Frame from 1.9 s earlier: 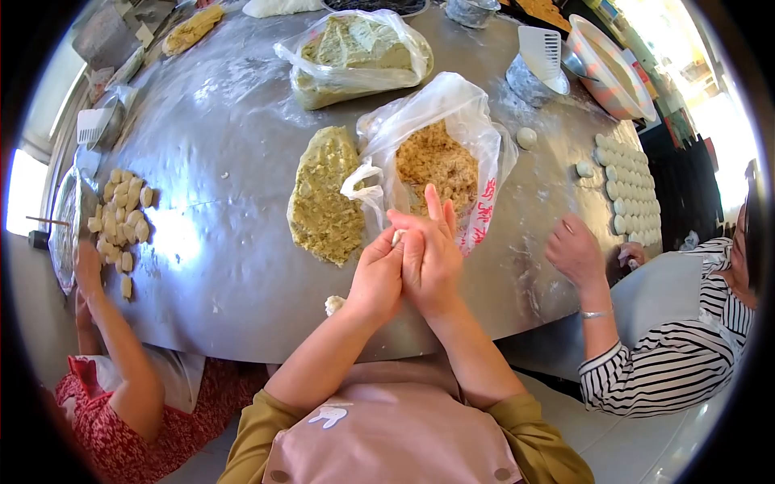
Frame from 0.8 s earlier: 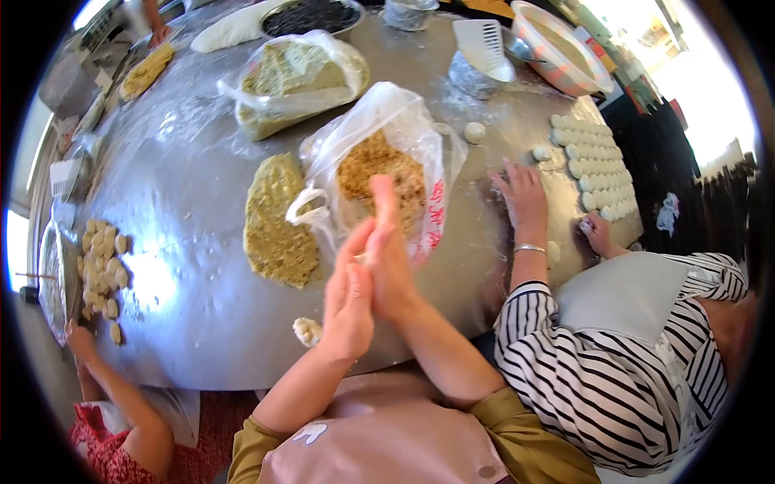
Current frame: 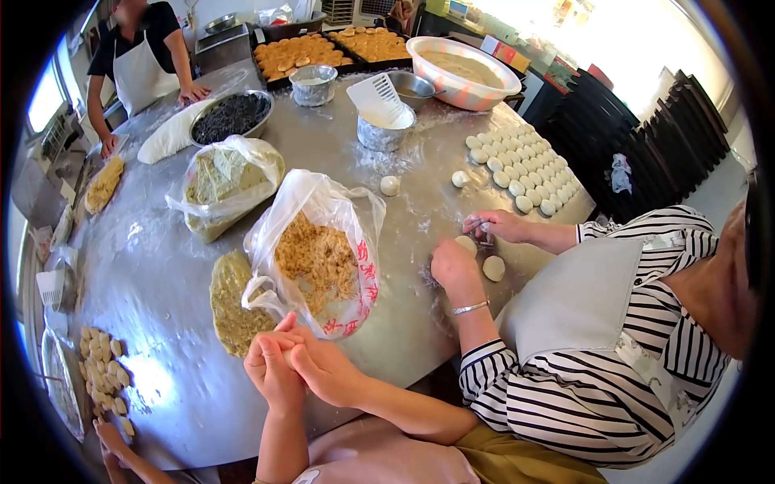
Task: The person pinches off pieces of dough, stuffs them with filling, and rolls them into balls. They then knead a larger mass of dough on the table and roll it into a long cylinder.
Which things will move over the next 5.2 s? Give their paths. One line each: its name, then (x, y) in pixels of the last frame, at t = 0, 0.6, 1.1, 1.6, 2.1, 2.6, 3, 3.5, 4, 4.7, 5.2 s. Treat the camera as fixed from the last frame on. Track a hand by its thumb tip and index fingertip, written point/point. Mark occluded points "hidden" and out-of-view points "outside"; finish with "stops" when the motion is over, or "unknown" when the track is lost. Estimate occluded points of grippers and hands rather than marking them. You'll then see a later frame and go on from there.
small stuffed dough ball: (282, 350) (296, 356) (299, 364) (268, 358) (291, 363) (292, 370) (256, 383) (198, 437) (225, 432) (190, 397) (207, 402)
left hand: (270, 346)/(275, 315) (254, 360)/(282, 309) (267, 355)/(301, 334) (232, 339)/(256, 342) (255, 344)/(283, 340) (257, 339)/(287, 331) (199, 370)/(227, 379) (159, 412)/(189, 433) (187, 402)/(214, 427) (154, 388)/(179, 393) (177, 386)/(204, 388)
right hand: (288, 346)/(279, 339) (307, 341)/(293, 350) (295, 345)/(281, 344) (404, 329)/(391, 317) (386, 326)/(384, 319) (288, 362)/(291, 350) (137, 473)/(120, 417) (97, 351)/(107, 348) (154, 432)/(152, 392) (199, 410)/(192, 379) (199, 397)/(201, 385)

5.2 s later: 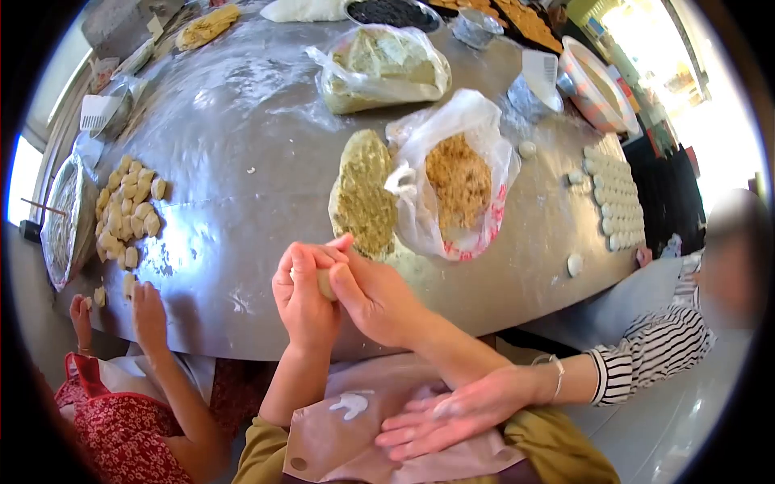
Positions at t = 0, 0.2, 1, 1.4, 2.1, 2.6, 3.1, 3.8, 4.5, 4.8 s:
small stuffed dough ball: (327, 283) (312, 277) (350, 285) (405, 270) hidden hidden hidden (416, 267) (491, 213) (580, 190)
left hand: (291, 250)/(328, 263) (265, 263)/(302, 228) (279, 279)/(331, 231) (326, 257)/(378, 231) (345, 259)/(371, 251) (368, 252)/(388, 242) (353, 250)/(377, 239) (356, 242)/(395, 233) (384, 226)/(397, 207) (349, 249)/(356, 240)
right hand: (325, 273)/(318, 258) (301, 280)/(312, 260) (338, 275)/(332, 262) (397, 250)/(369, 260) (402, 259)/(371, 261) (411, 257)/(376, 250) (402, 253)/(378, 241) (410, 239)/(381, 245) (523, 204)/(485, 203) (576, 210)/(554, 198)

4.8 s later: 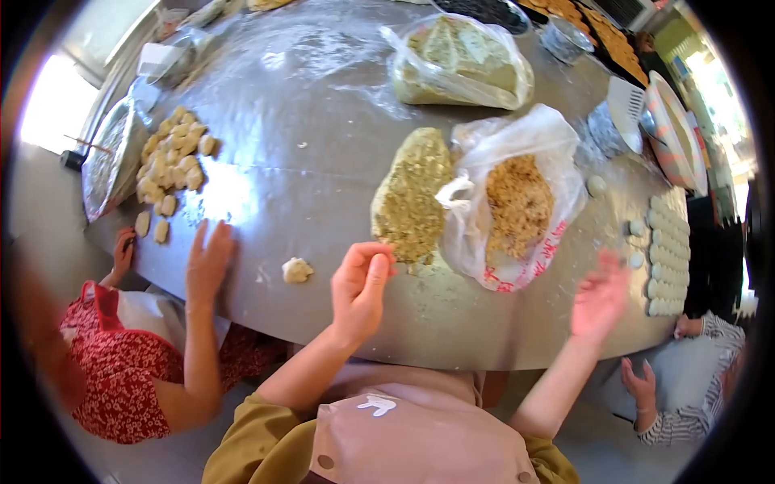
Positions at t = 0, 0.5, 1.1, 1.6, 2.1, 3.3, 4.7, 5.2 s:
plastic bag of brown filling with red lettering: (513, 200) (517, 198) (548, 206) (538, 208) (510, 118) (500, 143) (572, 104) (572, 104)
large yellow-green doughy mass: (412, 196) (412, 196) (412, 196) (412, 196) (412, 196) (412, 196) (412, 196) (429, 205)
left hand: (381, 258)/(390, 250) (475, 288)/(451, 231) (479, 262)/(450, 220) (495, 260)/(467, 197) (465, 234)/(469, 214) (604, 154)/(593, 148) (376, 206)/(354, 170) (425, 220)/(415, 175)
right hand: (627, 273)/(610, 253) (557, 207)/(575, 205) (630, 250)/(631, 239) (622, 275)/(624, 266) (488, 164)/(485, 150) (622, 220)/(672, 173) (496, 105)/(500, 100) (434, 161)/(440, 148)

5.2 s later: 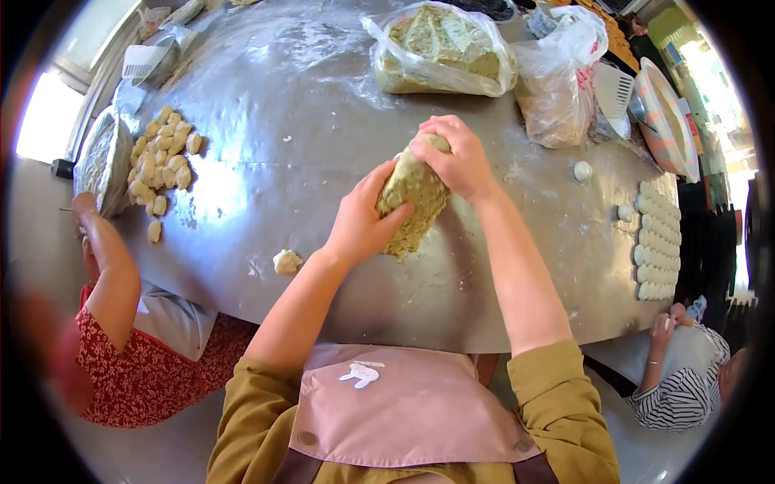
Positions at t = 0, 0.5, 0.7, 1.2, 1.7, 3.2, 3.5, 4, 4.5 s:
large yellow-green doughy mass: (413, 194) (449, 283) (442, 269) (457, 168) (455, 243) (450, 246) stops
left hand: (409, 208)/(397, 164) (453, 322)/(444, 268) (449, 298)/(439, 260) (469, 125)/(453, 105) (469, 235)/(458, 186) (485, 225)/(472, 210) (499, 229)/(482, 225) (494, 229)/(477, 224) (488, 227)/(473, 220)
right hand: (416, 149)/(422, 136) (461, 312)/(491, 278) (457, 285)/(486, 264) (488, 139)/(492, 146) (478, 222)/(489, 200) (480, 262)/(497, 225) stops

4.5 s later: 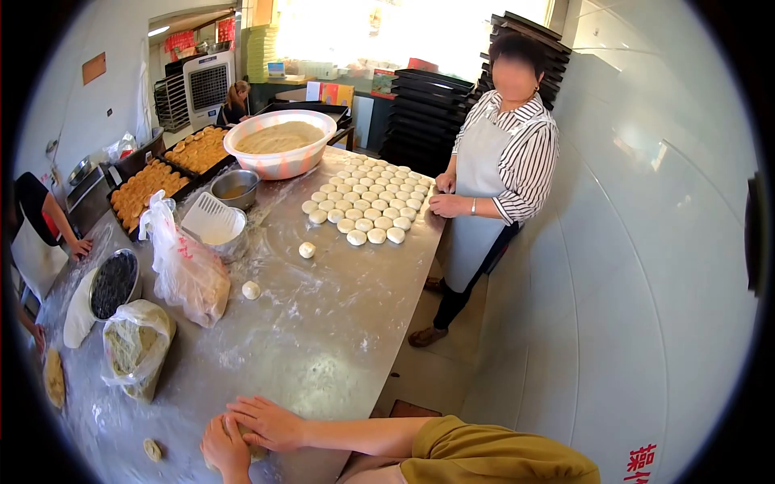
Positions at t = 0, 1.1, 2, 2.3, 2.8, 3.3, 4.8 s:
large yellow-green doughy mass: (245, 442) (243, 441) (245, 442) (245, 442) (246, 442) (246, 443) (246, 471)
left hand: (228, 419)/(226, 421) (225, 419)/(226, 421) (225, 419)/(227, 422) (224, 419)/(225, 423) (225, 420)/(225, 423) (224, 422)/(227, 423) (256, 479)/(227, 466)

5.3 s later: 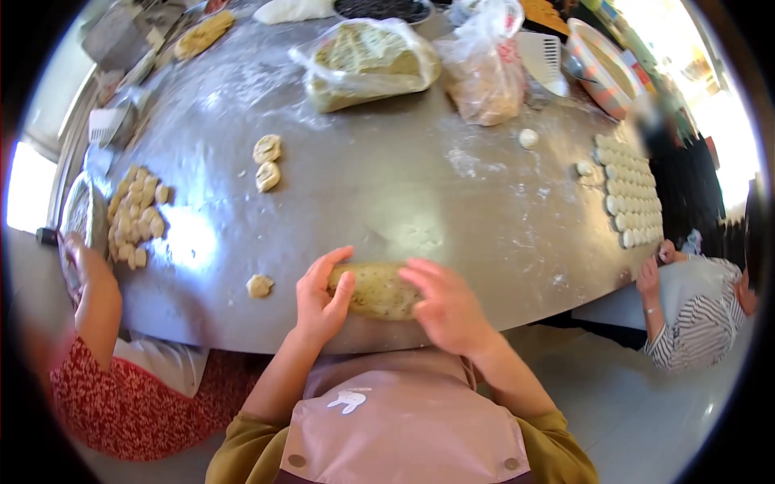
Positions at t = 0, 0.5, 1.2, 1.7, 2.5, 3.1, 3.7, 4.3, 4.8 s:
large yellow-green doughy mass: (379, 292) (394, 289) (390, 185) (389, 192) stops
small flattened dough piece: (259, 287) (259, 287) (259, 287) (259, 287) (274, 282) hidden hidden hidden hidden
left hand: (347, 273)/(346, 253) (356, 279)/(358, 266) (392, 250)/(353, 213) (330, 279)/(313, 251) (283, 277)/(279, 267) (335, 259)/(329, 272) (324, 255)/(322, 275) (319, 244)/(319, 266) (319, 243)/(320, 246)
right hand: (413, 305)/(414, 266) (444, 254)/(437, 242) (396, 125)/(393, 115) (543, 30)/outside (404, 196)/(409, 159) (457, 190)/(457, 169) (459, 181)/(464, 168) (460, 189)/(467, 174) (463, 188)/(466, 176)

